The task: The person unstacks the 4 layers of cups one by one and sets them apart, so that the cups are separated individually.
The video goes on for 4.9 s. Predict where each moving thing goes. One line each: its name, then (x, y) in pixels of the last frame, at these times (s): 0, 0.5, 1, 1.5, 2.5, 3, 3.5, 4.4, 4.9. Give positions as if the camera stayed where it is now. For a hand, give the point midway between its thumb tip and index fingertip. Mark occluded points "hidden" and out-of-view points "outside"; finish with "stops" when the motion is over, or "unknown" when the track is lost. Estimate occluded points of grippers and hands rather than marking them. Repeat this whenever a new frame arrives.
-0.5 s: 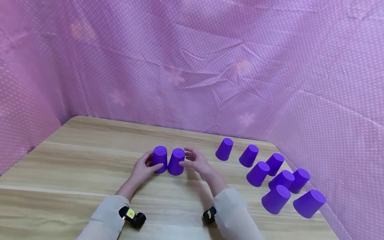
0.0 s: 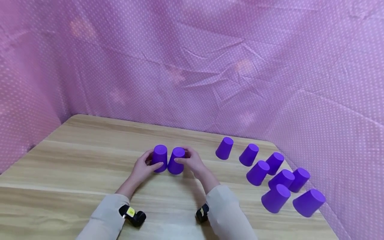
purple plastic cup: (176, 161) (185, 160) (201, 160) (216, 166) (234, 182) (237, 184) stops
purple plastic cup: (160, 158) (160, 158) (160, 158) (160, 158) (160, 158) (160, 158) (160, 158) (199, 156) (218, 157)
left hand: (157, 156) (157, 156) (158, 157) (158, 156) (158, 157) (158, 157) (158, 155) (198, 153) (216, 155)
right hand: (174, 154) (184, 153) (201, 153) (216, 159) (235, 175) (237, 177) stops

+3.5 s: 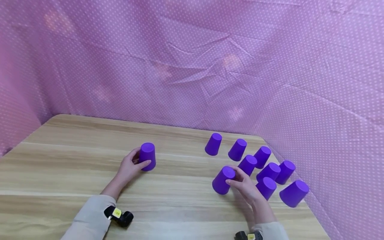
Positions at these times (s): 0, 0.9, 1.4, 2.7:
purple plastic cup: (148, 157) (187, 153) (206, 154) (219, 161)
left hand: (144, 153) (185, 150) (204, 151) (217, 159)

